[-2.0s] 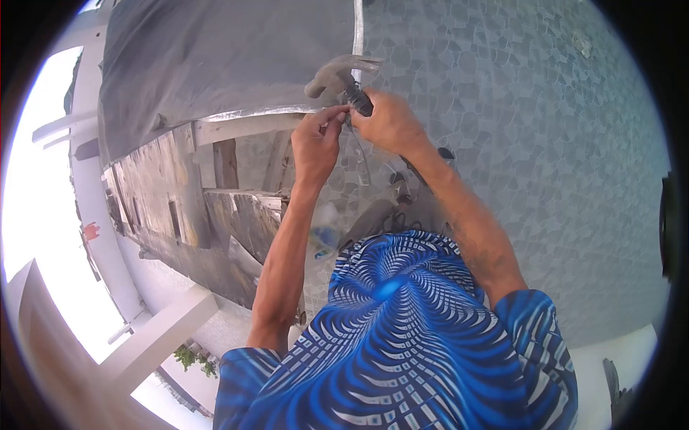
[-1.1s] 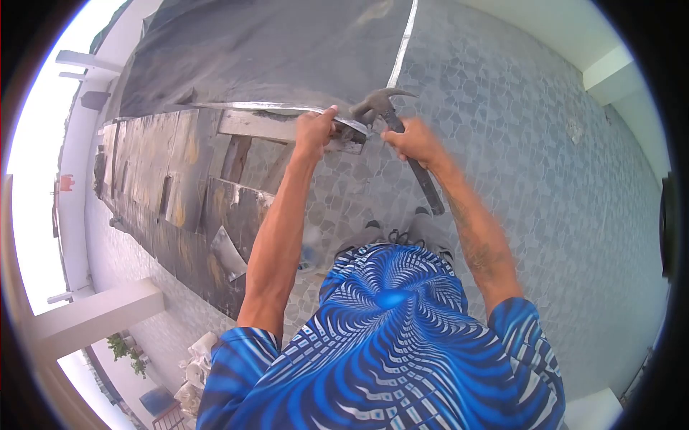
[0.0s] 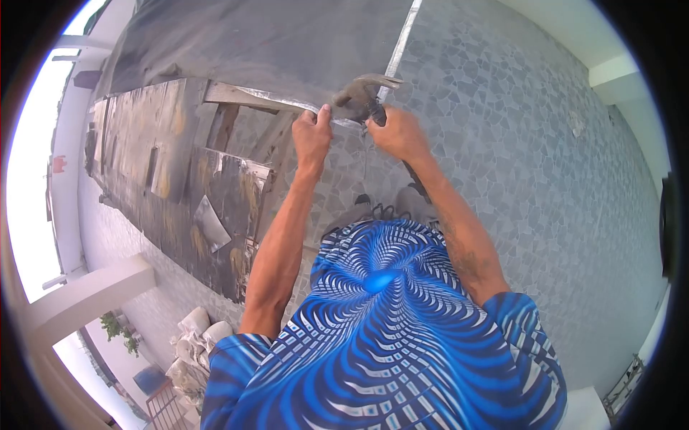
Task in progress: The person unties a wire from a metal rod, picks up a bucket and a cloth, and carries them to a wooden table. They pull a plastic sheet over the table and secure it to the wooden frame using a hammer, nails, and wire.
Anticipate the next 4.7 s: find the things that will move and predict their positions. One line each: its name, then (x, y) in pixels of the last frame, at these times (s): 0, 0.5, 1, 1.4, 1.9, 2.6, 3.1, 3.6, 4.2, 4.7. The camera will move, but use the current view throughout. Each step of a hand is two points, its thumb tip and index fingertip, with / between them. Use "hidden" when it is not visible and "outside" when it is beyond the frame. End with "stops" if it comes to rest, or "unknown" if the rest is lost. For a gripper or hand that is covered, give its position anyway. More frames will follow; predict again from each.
claw hammer with black handle: (381, 118) (398, 126) (398, 125) (392, 128) (385, 128) (409, 134) (409, 163) (409, 160) (409, 160) (398, 136)
dark gray plastic sheet with silver edging: (264, 45) (339, 25) (305, 36) (310, 42) (311, 58) (265, 33) (280, 30) (277, 26) (282, 23) (266, 28)
left hand: (328, 107)/(329, 127) (330, 106)/(326, 114) (332, 109)/(333, 105) (332, 108)/(333, 117) (346, 130)/(333, 126) (361, 122)/(356, 109) (363, 121)/(360, 106) (363, 121)/(362, 106) (362, 120)/(362, 103) (346, 108)/(337, 106)
right hand: (370, 119)/(379, 118) (367, 121)/(374, 122) (363, 121)/(368, 121) (361, 124)/(364, 121) (362, 123)/(365, 126) (392, 117)/(392, 126) (398, 138)/(395, 150) (395, 139)/(398, 153) (394, 138)/(396, 151) (384, 113)/(386, 116)

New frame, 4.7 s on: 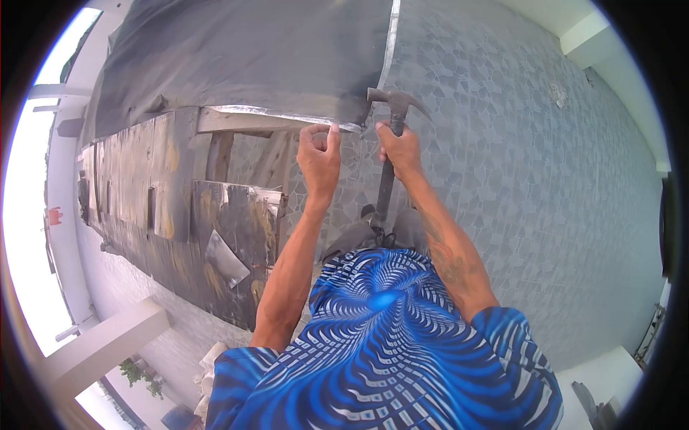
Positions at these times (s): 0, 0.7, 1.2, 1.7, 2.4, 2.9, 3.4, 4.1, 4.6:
claw hammer with black handle: (393, 145) (361, 154) (224, 239) stops
dark gray plastic sheet with silver edging: (253, 56) (253, 56) (253, 56) (253, 56) (261, 54) (247, 51) (238, 51) (244, 39) (237, 37)
thin metal wire: hidden hidden hidden (366, 131) (375, 135) (351, 122) (343, 136) (351, 124) (349, 122)
left hand: (341, 128)/(331, 127) (238, 172)/(256, 174) (199, 297)/(194, 288) (265, 206)/(267, 199) (325, 108)/(327, 121) (295, 90)/(299, 103) (287, 112)/(291, 126) (338, 130)/(334, 140) (343, 133)/(340, 138)
right hand: (378, 126)/(379, 128) (327, 164)/(329, 148) (209, 262)/(208, 258) (371, 129)/(372, 126) (383, 139)/(386, 144) (357, 131)/(362, 141) (338, 146)/(337, 158) (360, 82)/(362, 83) (357, 96)/(361, 94)

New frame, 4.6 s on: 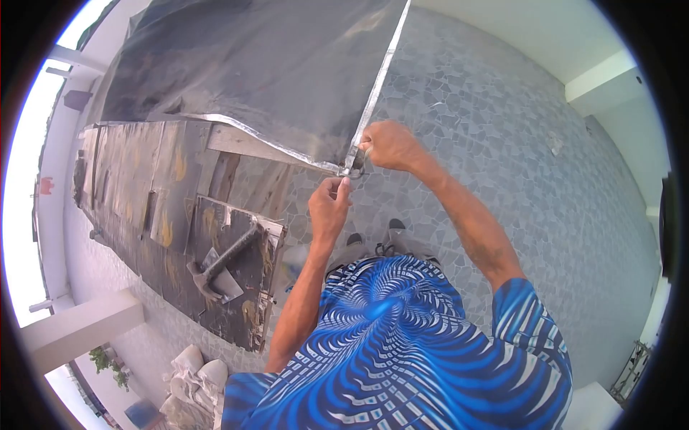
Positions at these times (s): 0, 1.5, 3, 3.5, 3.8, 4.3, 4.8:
dark gray plastic sheet with silver edging: (264, 70) (275, 79) stops
left hand: (348, 181)/(344, 183) (336, 196)/(338, 195) (346, 177)/(343, 163) (342, 174)/(335, 167) (343, 176)/(342, 173) (332, 182)/(333, 181) (338, 185)/(339, 183)
right hand: (366, 149)/(369, 146) (364, 185)/(363, 179) (344, 168)/(343, 163) (346, 173)/(342, 166) (348, 172)/(345, 166) (365, 141)/(360, 142) (368, 128)/(370, 126)

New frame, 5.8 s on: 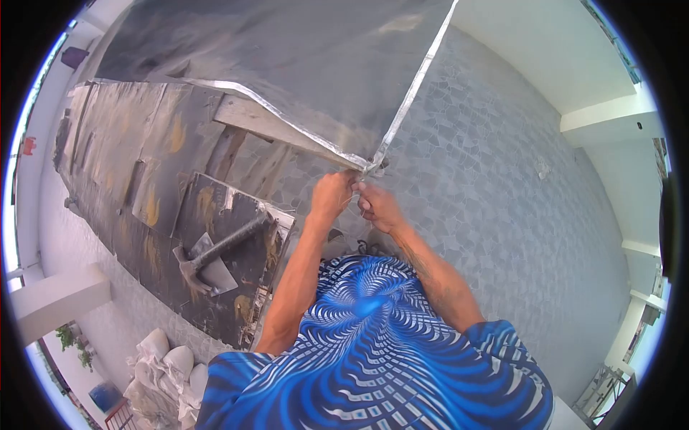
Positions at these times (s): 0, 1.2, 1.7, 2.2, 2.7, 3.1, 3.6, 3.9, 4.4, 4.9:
left hand: (355, 181)/(355, 177) (355, 181)/(352, 186) (344, 179)/(343, 184) (353, 185)/(357, 193) (367, 178)/(367, 177) (369, 175)/(363, 169) (367, 179)/(370, 179) (365, 178)/(365, 175) (364, 179)/(365, 172) (369, 182)/(369, 171)
right hand: (361, 187)/(352, 190) (372, 192)/(365, 199) (353, 183)/(350, 186) (361, 179)/(357, 186) (368, 177)/(365, 180) (377, 170)/(379, 177) (375, 150)/(371, 155) (360, 149)/(348, 139) (384, 168)/(382, 165) (377, 171)/(373, 171)

